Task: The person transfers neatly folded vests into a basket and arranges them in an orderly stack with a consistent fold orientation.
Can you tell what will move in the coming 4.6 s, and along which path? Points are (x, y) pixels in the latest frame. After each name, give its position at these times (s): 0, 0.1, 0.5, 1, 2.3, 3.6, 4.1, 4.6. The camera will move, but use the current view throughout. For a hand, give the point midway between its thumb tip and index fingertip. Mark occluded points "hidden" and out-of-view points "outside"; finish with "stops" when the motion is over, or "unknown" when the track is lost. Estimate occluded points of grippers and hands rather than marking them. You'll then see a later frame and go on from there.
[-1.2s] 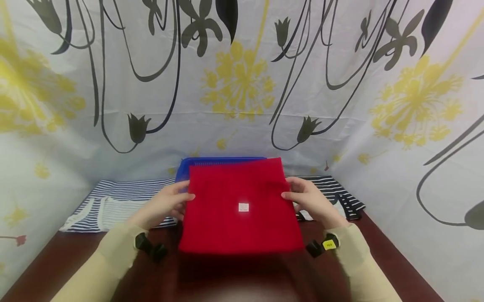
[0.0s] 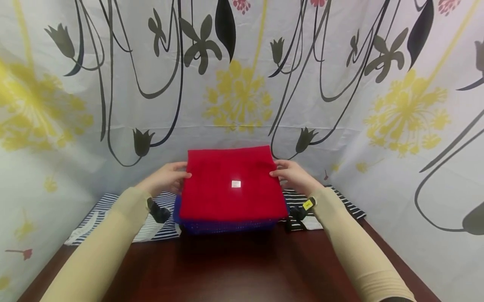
folded red vest: (232, 184) (232, 182) (233, 177) (231, 176) (230, 181) (231, 188) (229, 192) (230, 194)
left hand: (196, 170) (196, 168) (198, 164) (198, 162) (198, 167) (200, 175) (200, 180) (201, 183)
right hand: (273, 169) (273, 168) (273, 166) (271, 163) (267, 167) (265, 172) (264, 177) (264, 179)

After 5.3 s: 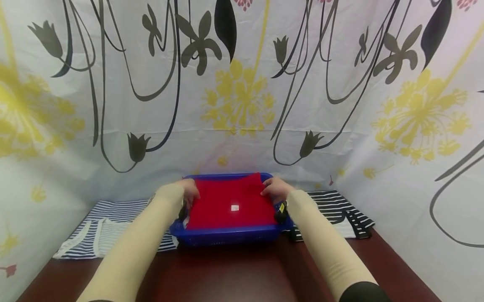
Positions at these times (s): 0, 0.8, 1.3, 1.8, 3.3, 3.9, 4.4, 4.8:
left hand: (202, 198) (202, 200) (202, 202) (202, 204) (202, 206) (201, 208) (202, 205) (203, 210)

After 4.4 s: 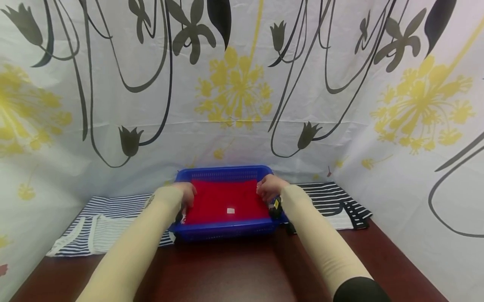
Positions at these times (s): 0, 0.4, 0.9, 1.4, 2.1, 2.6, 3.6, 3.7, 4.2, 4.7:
blue and white striped vest: (113, 223) (113, 223) (113, 223) (113, 223) (113, 223) (113, 223) (121, 223) (121, 223) (115, 227) (111, 234)
left hand: (198, 200) (199, 206) (201, 206) (200, 195) (138, 184) (76, 201) (79, 223) (79, 223) (74, 227) (63, 233)
right hand: (262, 192) (260, 193) (259, 192) (257, 186) (171, 212) (135, 233) (170, 214) (169, 214) (165, 219) (163, 223)

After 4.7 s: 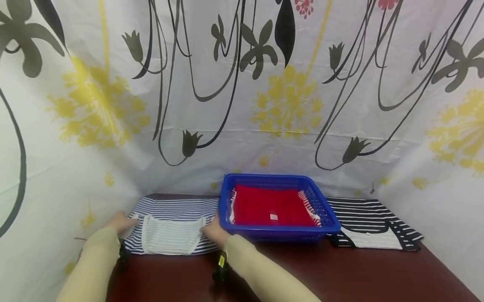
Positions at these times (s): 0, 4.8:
blue and white striped vest: (172, 224) (167, 204)
left hand: (134, 218) (123, 201)
right hand: (215, 219) (218, 184)

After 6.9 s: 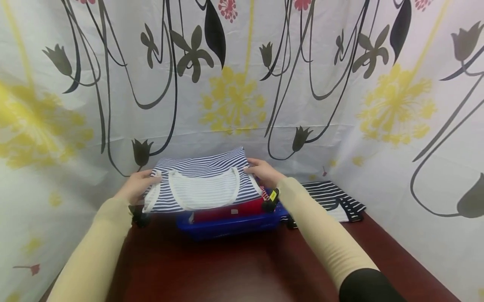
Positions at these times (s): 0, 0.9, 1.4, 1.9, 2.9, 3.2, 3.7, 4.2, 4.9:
blue and white striped vest: (203, 180) (225, 183) (229, 188) (230, 192) (230, 197) (230, 199) (231, 200) stops
left hand: (162, 174) (187, 178) (192, 181) (195, 183) (196, 187) (197, 188) stops
right hand: (248, 164) (268, 169) (271, 174) (270, 175) (268, 180) (268, 181) (267, 182) (267, 183) (268, 186)

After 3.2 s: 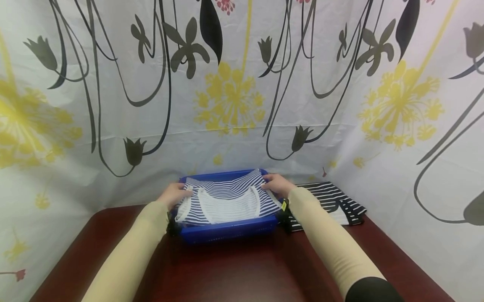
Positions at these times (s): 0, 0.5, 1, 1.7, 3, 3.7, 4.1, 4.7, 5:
right hand: (266, 182) (265, 183) (265, 185) (266, 188) (267, 189) stops

